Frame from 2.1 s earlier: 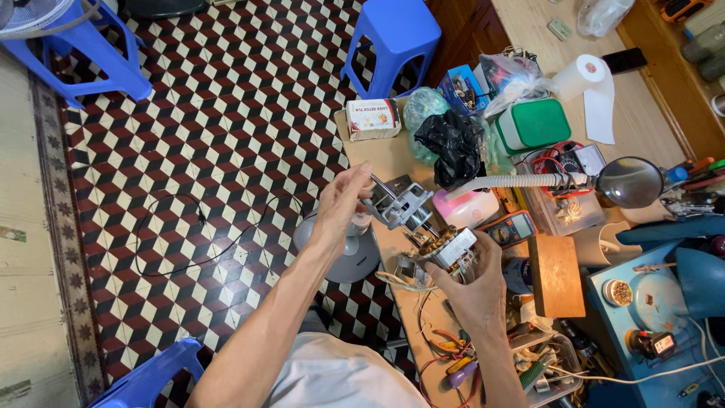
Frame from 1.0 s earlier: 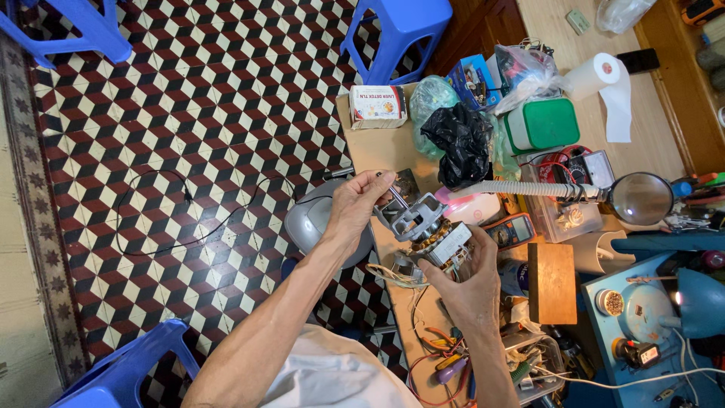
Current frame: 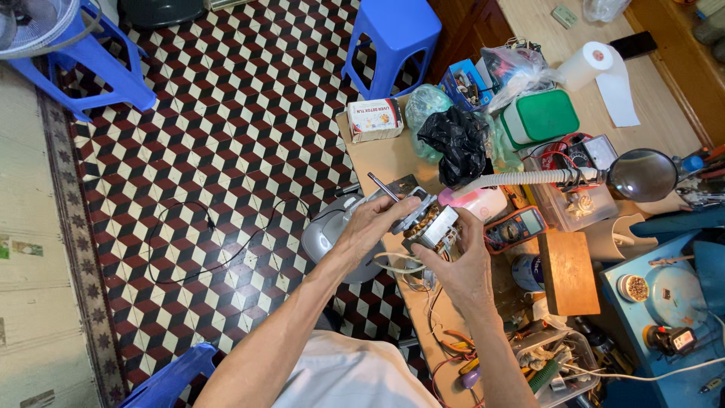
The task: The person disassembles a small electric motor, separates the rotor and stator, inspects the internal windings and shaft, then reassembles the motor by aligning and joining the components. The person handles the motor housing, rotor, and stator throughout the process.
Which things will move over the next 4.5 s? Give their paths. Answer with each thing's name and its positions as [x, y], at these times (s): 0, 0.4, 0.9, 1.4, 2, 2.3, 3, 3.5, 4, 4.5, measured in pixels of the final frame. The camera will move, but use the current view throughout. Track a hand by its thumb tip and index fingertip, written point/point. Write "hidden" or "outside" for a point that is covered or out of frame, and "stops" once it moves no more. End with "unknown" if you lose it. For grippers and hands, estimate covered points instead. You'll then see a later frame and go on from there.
motor stator with copper windings and wires: [435, 229] [436, 231] [434, 232] [424, 222] [429, 223] [431, 224] [429, 222] [424, 220] [419, 219] [430, 226]
left hand: [412, 204]/[411, 215] [418, 204]/[415, 201] [416, 206]/[416, 201] [412, 206]/[413, 197] [413, 208]/[416, 200] [418, 210]/[417, 203] [419, 208]/[418, 196] [414, 208]/[414, 195] [410, 211]/[413, 197] [419, 216]/[411, 201]
right hand: [416, 249]/[453, 209] [415, 251]/[454, 210] [411, 251]/[451, 210] [401, 245]/[441, 203] [406, 247]/[447, 203] [408, 248]/[450, 205] [408, 244]/[446, 200] [403, 241]/[440, 198] [395, 241]/[429, 198] [409, 251]/[448, 204]

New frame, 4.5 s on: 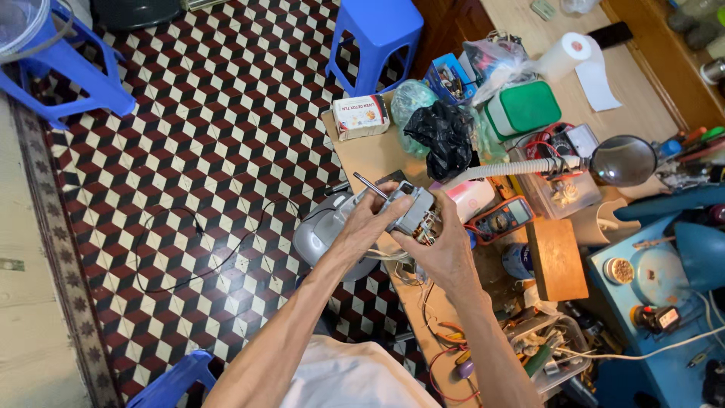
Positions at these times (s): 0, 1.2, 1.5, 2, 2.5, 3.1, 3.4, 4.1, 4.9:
motor stator with copper windings and wires: [416, 212] [440, 222] [445, 229] [439, 225] [417, 215] [399, 194] [397, 188] [398, 186] [428, 201]
rotor with shaft and front housing: [397, 199] [419, 222] [424, 227] [416, 222] [398, 211] [380, 188] [377, 182] [376, 181] [408, 200]
left hand: [405, 202]/[397, 188] [439, 250]/[442, 194] [443, 257]/[446, 197] [435, 255]/[442, 191] [399, 243]/[425, 193] [381, 219]/[406, 175] [376, 212]/[403, 168] [368, 204]/[368, 173] [434, 198]/[420, 221]
right hand: [396, 237]/[433, 189] [492, 265]/[504, 247] [460, 266]/[455, 256] [447, 274]/[437, 265] [418, 228]/[397, 224] [402, 208]/[387, 209] [398, 203]/[385, 208] [403, 201]/[392, 202] [434, 216]/[407, 219]

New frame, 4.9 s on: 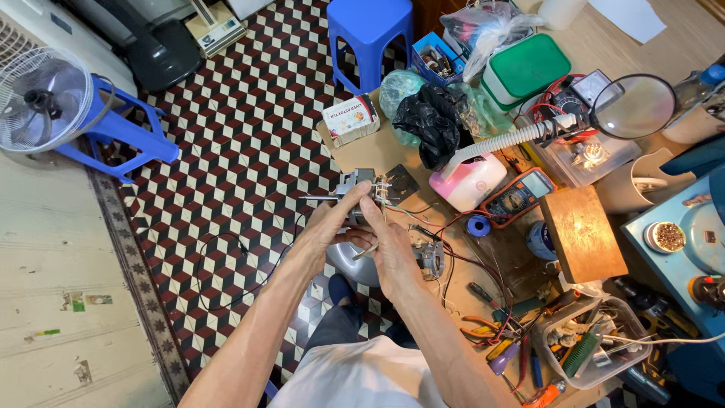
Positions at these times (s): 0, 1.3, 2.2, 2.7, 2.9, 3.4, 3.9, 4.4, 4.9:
left hand: [361, 186]/[368, 211] [364, 187]/[363, 197] [363, 187]/[364, 196] [365, 192]/[367, 199] [366, 196]/[363, 202] [367, 197]/[364, 203] [366, 193]/[366, 198] [363, 191]/[364, 195] [366, 197]/[368, 203]
right hand: [370, 204]/[356, 212] [404, 207]/[399, 199] [365, 208]/[359, 191] [403, 256]/[382, 227] [456, 244]/[465, 216] [452, 282]/[459, 264] [428, 250]/[421, 244] [379, 240]/[369, 240] [456, 232]/[445, 229]

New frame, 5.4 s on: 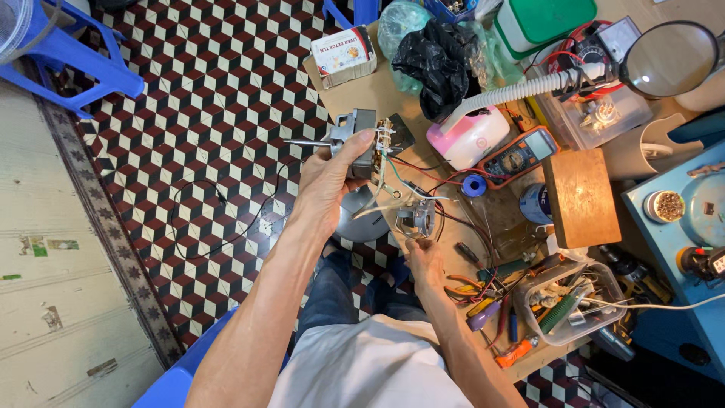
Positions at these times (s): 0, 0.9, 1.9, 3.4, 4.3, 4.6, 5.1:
motor stator with copper windings and wires: [365, 143] [361, 145] [359, 151] [361, 149] [361, 151] stops
round metal motor end cap: [416, 218] [420, 217] [465, 236] [445, 224] [503, 230] [547, 250] [560, 243]
left hand: [364, 137]/[360, 142] [361, 139]/[355, 147] [359, 148]/[353, 154] [360, 148]/[358, 151] [361, 147]/[358, 148] [360, 151]/[357, 155] [358, 148]/[351, 153]
right hand: [408, 234]/[412, 235] [426, 219]/[411, 217] [470, 247]/[464, 246] [468, 219]/[442, 227] [531, 234]/[502, 214] [580, 252]/[543, 227] [593, 248]/[561, 218]

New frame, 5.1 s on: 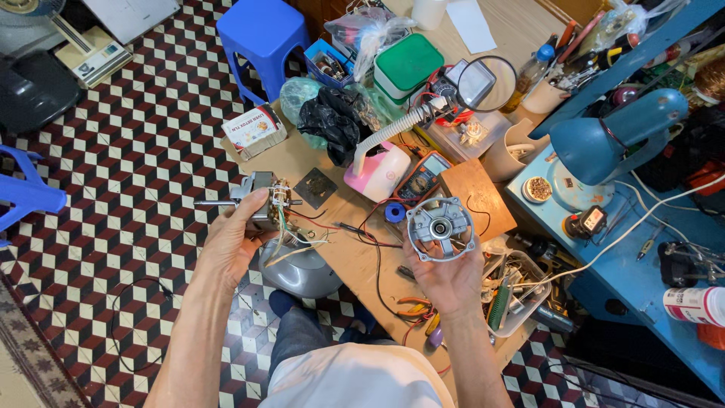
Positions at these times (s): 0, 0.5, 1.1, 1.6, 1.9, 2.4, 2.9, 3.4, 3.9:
round metal motor end cap: [441, 229] [439, 231] [420, 234] [388, 225] [381, 223] [360, 246] [366, 256] [375, 253] [367, 246]
right hand: [466, 226]/[438, 210] [469, 224]/[438, 212] [455, 219]/[419, 213] [413, 219]/[391, 219] [397, 221]/[385, 217] [369, 227]/[361, 234] [360, 240]/[362, 242] [382, 240]/[382, 251] [280, 218]/[288, 158]

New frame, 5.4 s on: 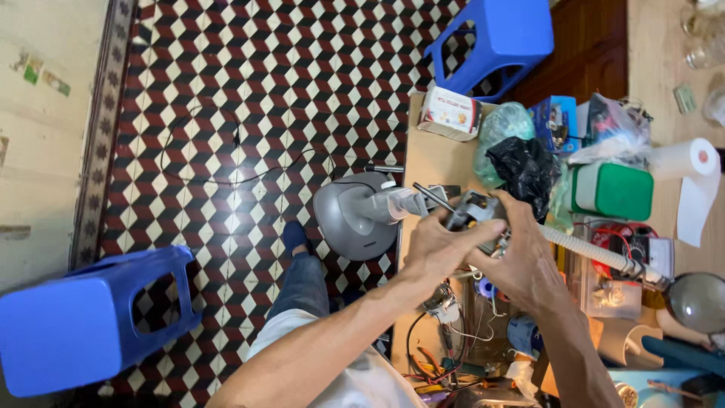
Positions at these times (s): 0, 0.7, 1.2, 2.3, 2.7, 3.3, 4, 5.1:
motor stator with copper windings and wires: [489, 227] [484, 219] [478, 223] [468, 220] [467, 220] [469, 223] [467, 253] [468, 261]
rotor with shaft and front housing: [469, 212] [466, 211] [465, 207] [460, 205] [459, 206] [461, 208] [463, 236] [465, 243]
left hand: [496, 229]/[476, 219] [492, 227]/[474, 219] [465, 214]/[457, 200] [451, 179]/[449, 188] [446, 181]/[445, 183] [450, 181]/[448, 190] [471, 211]/[477, 178] [428, 166]/[436, 169]
right hand: [469, 249]/[497, 190] [475, 244]/[493, 188] [449, 235]/[484, 188] [439, 225]/[479, 185] [440, 227]/[477, 189] [439, 227]/[476, 189] [442, 250]/[480, 219] [441, 257]/[484, 226]

